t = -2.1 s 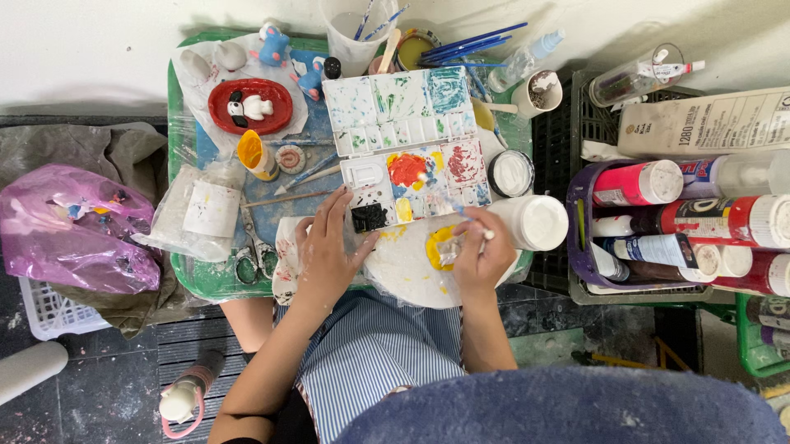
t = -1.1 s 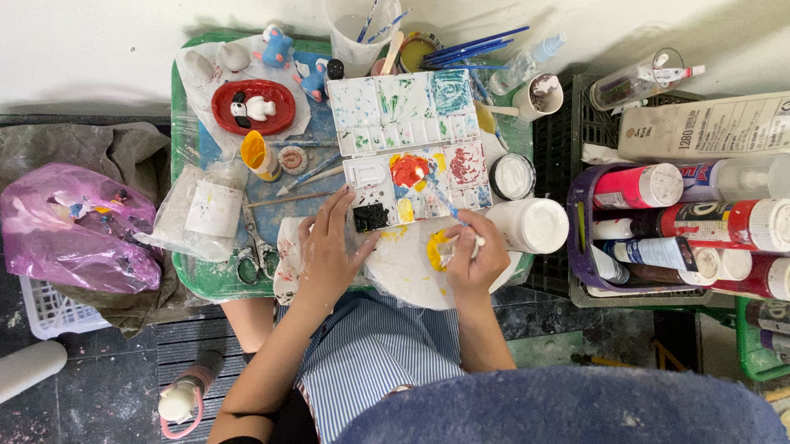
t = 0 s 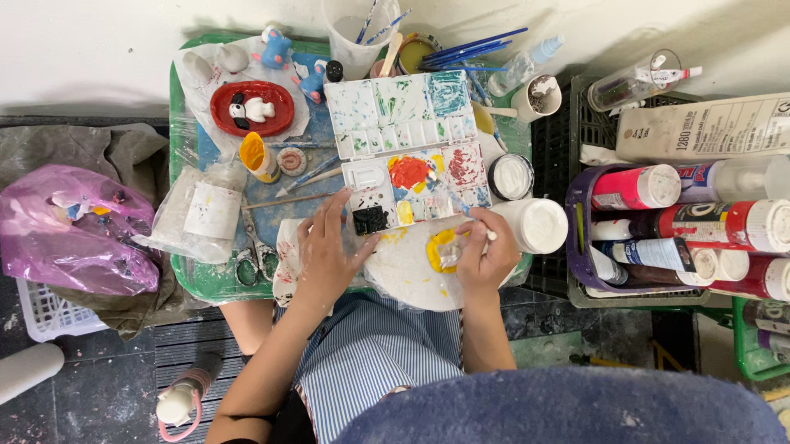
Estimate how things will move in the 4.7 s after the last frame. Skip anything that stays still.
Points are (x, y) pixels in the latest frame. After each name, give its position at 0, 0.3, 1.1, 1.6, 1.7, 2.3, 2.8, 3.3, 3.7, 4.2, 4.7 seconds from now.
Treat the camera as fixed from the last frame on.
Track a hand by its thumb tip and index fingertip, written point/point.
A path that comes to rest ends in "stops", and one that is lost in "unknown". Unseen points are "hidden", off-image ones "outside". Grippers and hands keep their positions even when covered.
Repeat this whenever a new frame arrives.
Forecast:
blue and white mixing tool: (462, 207) (440, 220) (444, 216) (454, 216) (438, 208) (453, 203) (438, 201) (437, 206) (451, 206) (457, 212) (447, 206)
right hand: (481, 221)/(473, 213) (462, 234)/(457, 225) (465, 229)/(460, 220) (469, 223)/(462, 214) (461, 225)/(455, 215) (470, 217)/(462, 207) (461, 218)/(455, 208) (459, 222)/(453, 210) (472, 223)/(465, 212) (473, 226)/(467, 217) (466, 225)/(458, 217)

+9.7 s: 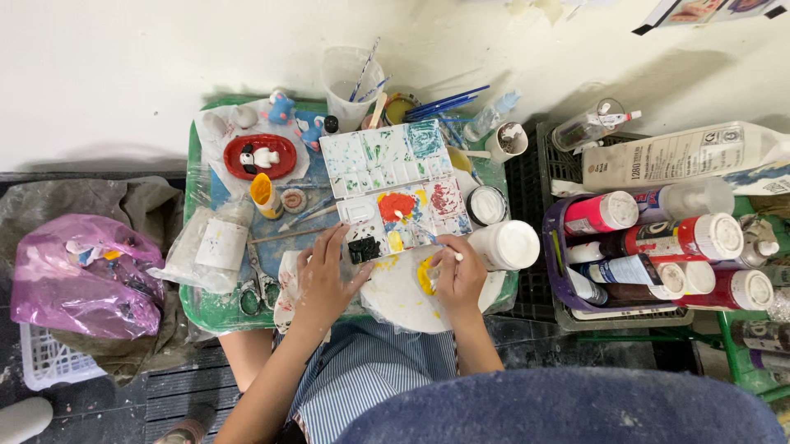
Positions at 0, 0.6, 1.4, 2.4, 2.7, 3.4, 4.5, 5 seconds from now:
blue and white mixing tool: (428, 236) (444, 230) (448, 239) (434, 229) (429, 228) (438, 236) stops

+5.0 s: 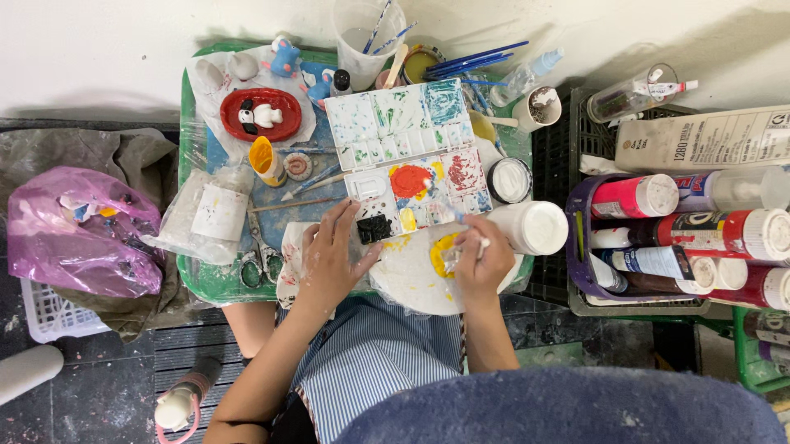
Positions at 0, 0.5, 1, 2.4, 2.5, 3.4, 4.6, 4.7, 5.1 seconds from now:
blue and white mixing tool: (456, 215) (457, 215) (457, 217) (459, 215) (453, 214) (441, 222) (457, 210) (442, 221) (458, 218)

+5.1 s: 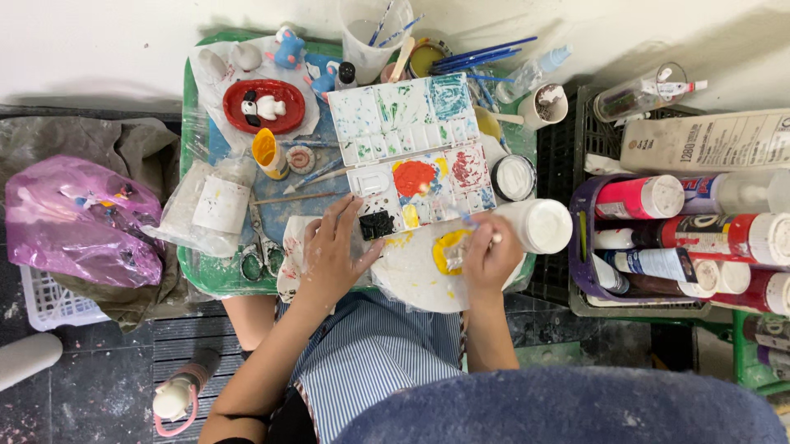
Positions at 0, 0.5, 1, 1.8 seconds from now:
blue and white mixing tool: (462, 216) (446, 204) (443, 214) (457, 212)

